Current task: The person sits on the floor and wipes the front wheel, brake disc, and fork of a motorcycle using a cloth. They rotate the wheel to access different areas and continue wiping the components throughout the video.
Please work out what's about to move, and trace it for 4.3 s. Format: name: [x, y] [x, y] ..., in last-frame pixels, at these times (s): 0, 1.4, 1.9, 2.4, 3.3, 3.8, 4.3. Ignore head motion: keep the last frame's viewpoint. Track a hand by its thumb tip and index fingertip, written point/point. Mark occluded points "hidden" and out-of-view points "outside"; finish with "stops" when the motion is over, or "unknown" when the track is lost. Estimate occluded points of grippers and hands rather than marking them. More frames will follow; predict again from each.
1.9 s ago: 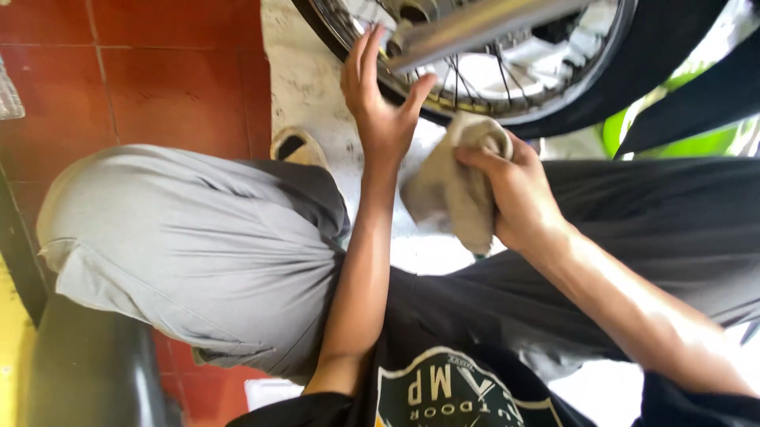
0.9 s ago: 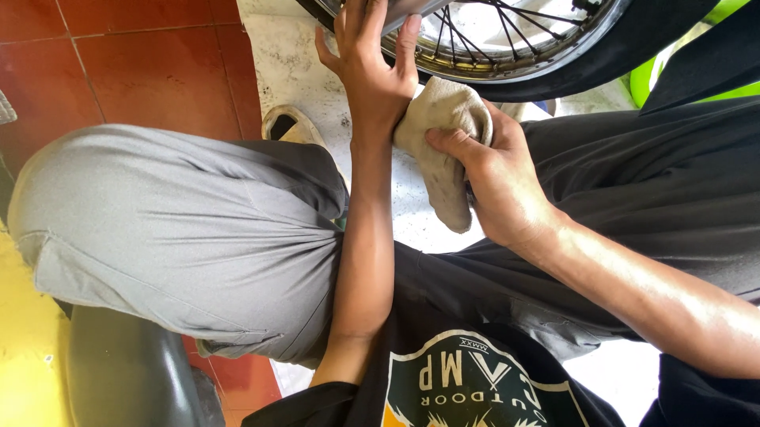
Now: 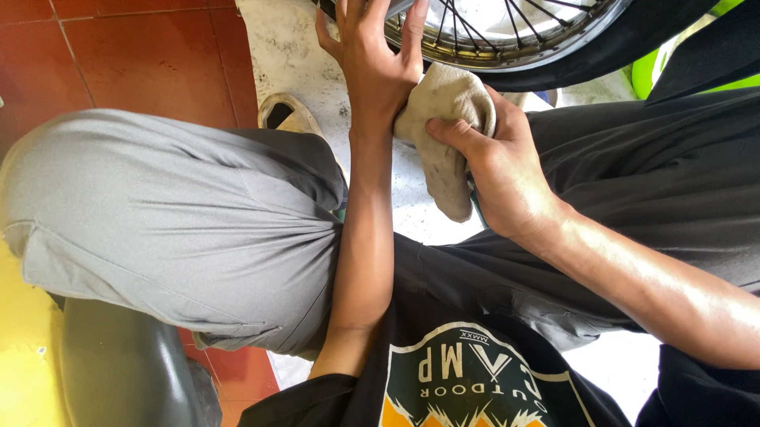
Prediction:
left hand: [427, 7]/outside [423, 9]/outside [415, 14]/outside [416, 12]/outside [412, 14]/outside [410, 10]/outside [411, 4]/outside
right hand: [438, 127]/[432, 104] [440, 129]/[434, 104] [438, 129]/[431, 100] [438, 130]/[431, 102] [438, 134]/[436, 101] [436, 132]/[433, 103] [452, 116]/[460, 89]

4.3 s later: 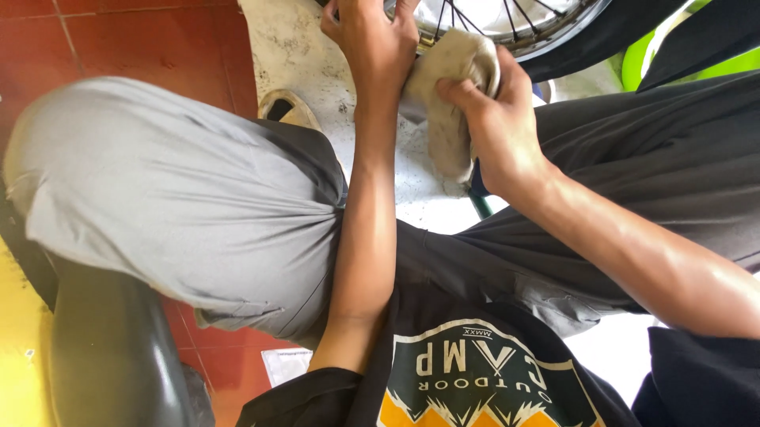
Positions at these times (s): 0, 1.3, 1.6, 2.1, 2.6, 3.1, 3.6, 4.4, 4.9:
beige cloth: [449, 97] outside [438, 38] [443, 43] [439, 50] [440, 53] [441, 51] [424, 29] [450, 14]
left hand: outside [375, 26]/outside [397, 1]/outside [458, 1]/outside outside [451, 1]/outside outside [376, 23]/outside outside
right hand: [449, 86]/[456, 62] outside [436, 17]/[440, 7] [462, 27]/[449, 30] [474, 27]/[466, 20] [475, 30]/[466, 27] [470, 32]/[457, 36] [468, 1]/outside [441, 8]/outside

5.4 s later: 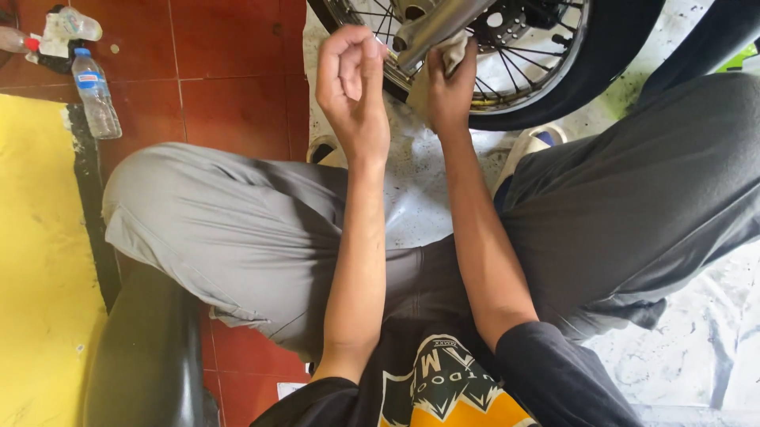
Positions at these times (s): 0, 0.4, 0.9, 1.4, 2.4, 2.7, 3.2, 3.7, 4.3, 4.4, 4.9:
beige cloth: [437, 65] [442, 51] [443, 54] [447, 49] [451, 51] [456, 58] [432, 54] [462, 33] [469, 22] [454, 51] [413, 100]
left hand: [376, 48]/[372, 33] [394, 78]/[327, 19] [394, 75]/[334, 17] [398, 71]/[350, 15] [345, 49]/[324, 2] [307, 46]/[309, 32] [410, 58]/[390, 30] [410, 66]/[391, 35] [359, 58]/[352, 21] [360, 61]/[368, 32] [359, 69]/[376, 42]
right hand: [432, 53]/[445, 37] [448, 27]/[462, 12] [453, 29]/[457, 22] [450, 30]/[451, 24] [429, 44]/[437, 35] [450, 45]/[455, 43] [411, 51]/[426, 41] [445, 26]/[446, 29] [456, 23]/[459, 23] [455, 45]/[455, 57] [431, 84]/[419, 88]

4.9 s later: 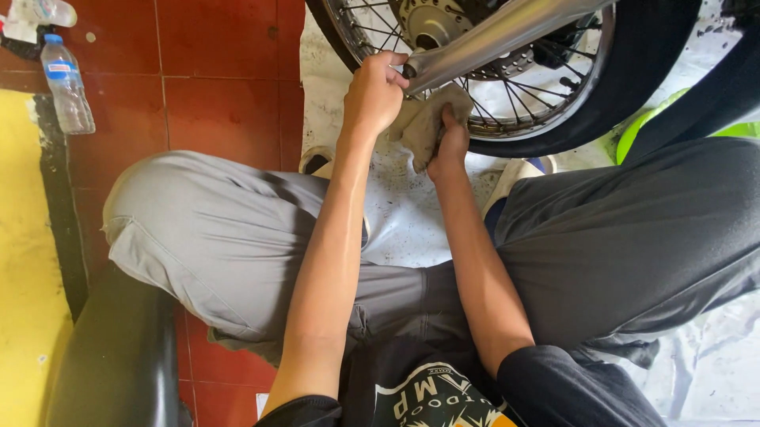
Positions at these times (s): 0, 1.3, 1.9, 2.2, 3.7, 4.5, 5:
beige cloth: [430, 121] [401, 129] [390, 149] [368, 94] [402, 104] [414, 145] [404, 128]
left hand: [385, 89]/[405, 62] [383, 64]/[393, 72] [395, 149]/[380, 138] [369, 88]/[368, 87] [398, 106]/[400, 94] [413, 141]/[412, 135] [405, 113]/[401, 107]
right hand: [450, 108]/[436, 108] [431, 103]/[408, 97] [395, 117]/[417, 114] [437, 118]/[441, 109] [445, 114]/[442, 109] [458, 101]/[434, 103] [427, 106]/[429, 100]

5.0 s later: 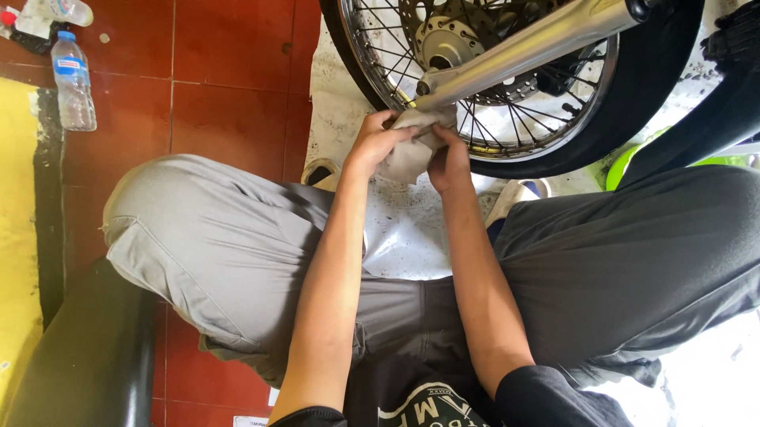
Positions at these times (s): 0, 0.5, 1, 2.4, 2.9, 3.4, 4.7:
beige cloth: [411, 142] [412, 139] [412, 140] [432, 143] [488, 103] [547, 108] [498, 145]
left hand: [415, 129]/[410, 122] [411, 132]/[403, 103] [410, 137]/[410, 100] [371, 85]/[380, 91] [448, 67]/[448, 51] [475, 53]/[491, 30] [497, 98]/[501, 86]
right hand: [435, 122]/[436, 116] [433, 136]/[435, 128] [439, 130]/[435, 124] [449, 129]/[457, 127] [476, 96]/[485, 87] [532, 108]/[540, 91] [474, 168]/[464, 167]

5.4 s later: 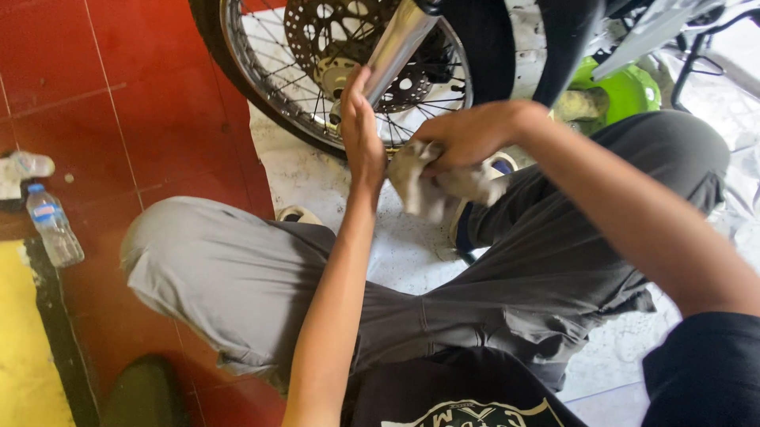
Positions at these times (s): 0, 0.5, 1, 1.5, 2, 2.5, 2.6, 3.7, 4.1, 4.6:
beige cloth: [433, 180] [428, 176] [414, 104] [429, 99] [461, 145] [370, 64] [366, 46] [377, 3] [423, 89] [476, 78]
left hand: [362, 99]/[371, 68] [423, 163]/[425, 158] [436, 111]/[433, 109] [455, 100]/[441, 95] [420, 151]/[437, 145] [399, 56]/[399, 55] [400, 42]/[407, 70] [449, 33]/outside [441, 68]/[434, 102] [435, 40]/[419, 67]
right hand: [429, 174]/[422, 163] [436, 146]/[427, 112] [451, 213]/[466, 210] [454, 214]/[473, 216] [449, 235]/[458, 218] [426, 131]/[435, 104] [432, 98]/[444, 48] [454, 57]/[461, 23] [487, 60]/[424, 49] [472, 84]/[486, 60]

